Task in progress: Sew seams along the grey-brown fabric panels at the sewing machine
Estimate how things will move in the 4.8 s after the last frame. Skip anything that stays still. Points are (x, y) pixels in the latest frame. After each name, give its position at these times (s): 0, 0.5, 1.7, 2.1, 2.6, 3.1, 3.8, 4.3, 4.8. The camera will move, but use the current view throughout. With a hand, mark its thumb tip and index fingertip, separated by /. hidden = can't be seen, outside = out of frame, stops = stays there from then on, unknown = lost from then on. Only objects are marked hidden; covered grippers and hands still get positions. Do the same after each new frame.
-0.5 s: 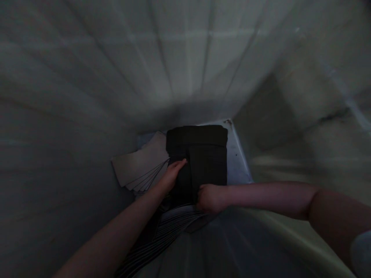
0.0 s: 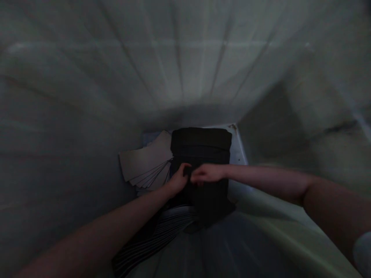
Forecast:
bundle of dark grey-brown fabric panels: (187, 184) (200, 173) (200, 173) (201, 179) (204, 176) (199, 171) (199, 176) (200, 177) (205, 178)
left hand: (191, 176)/(191, 169) (183, 177)/(181, 174) (188, 172)/(188, 169) (196, 169)/(194, 168) (198, 176)/(193, 170) (196, 174)/(179, 158) (196, 174)/(179, 156) (195, 174)/(179, 156) (198, 172)/(199, 168)
right hand: (195, 189)/(197, 187) (205, 143)/(196, 138) (198, 129)/(197, 124) (202, 156)/(197, 140) (193, 155)/(194, 153) (205, 140)/(199, 133) (202, 146)/(202, 142) unknown

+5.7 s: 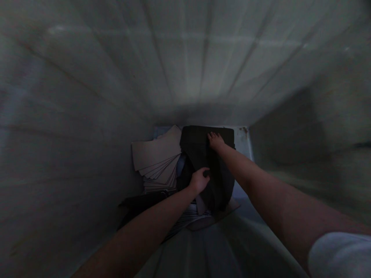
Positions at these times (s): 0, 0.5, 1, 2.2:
bundle of dark grey-brown fabric panels: (208, 178) (152, 245) hidden hidden
left hand: (209, 178)/(211, 169) (136, 231)/(143, 214) unknown
right hand: (207, 143)/(207, 136) (197, 146)/(199, 145) unknown

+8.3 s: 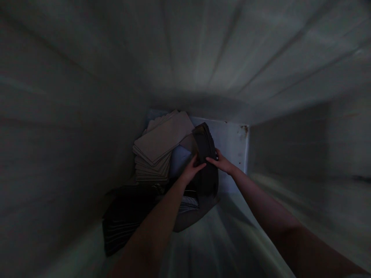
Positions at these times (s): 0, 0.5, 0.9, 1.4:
stack of dark grey-brown fabric panels: (206, 157) (207, 161) (217, 160) (211, 163)
left hand: (206, 164)/(201, 152) (202, 165)/(199, 157) (205, 164)/(205, 159) (206, 170)/(203, 161)
right hand: (207, 159)/(212, 147) (207, 165)/(213, 149) (217, 161)/(217, 151) (210, 164)/(216, 151)

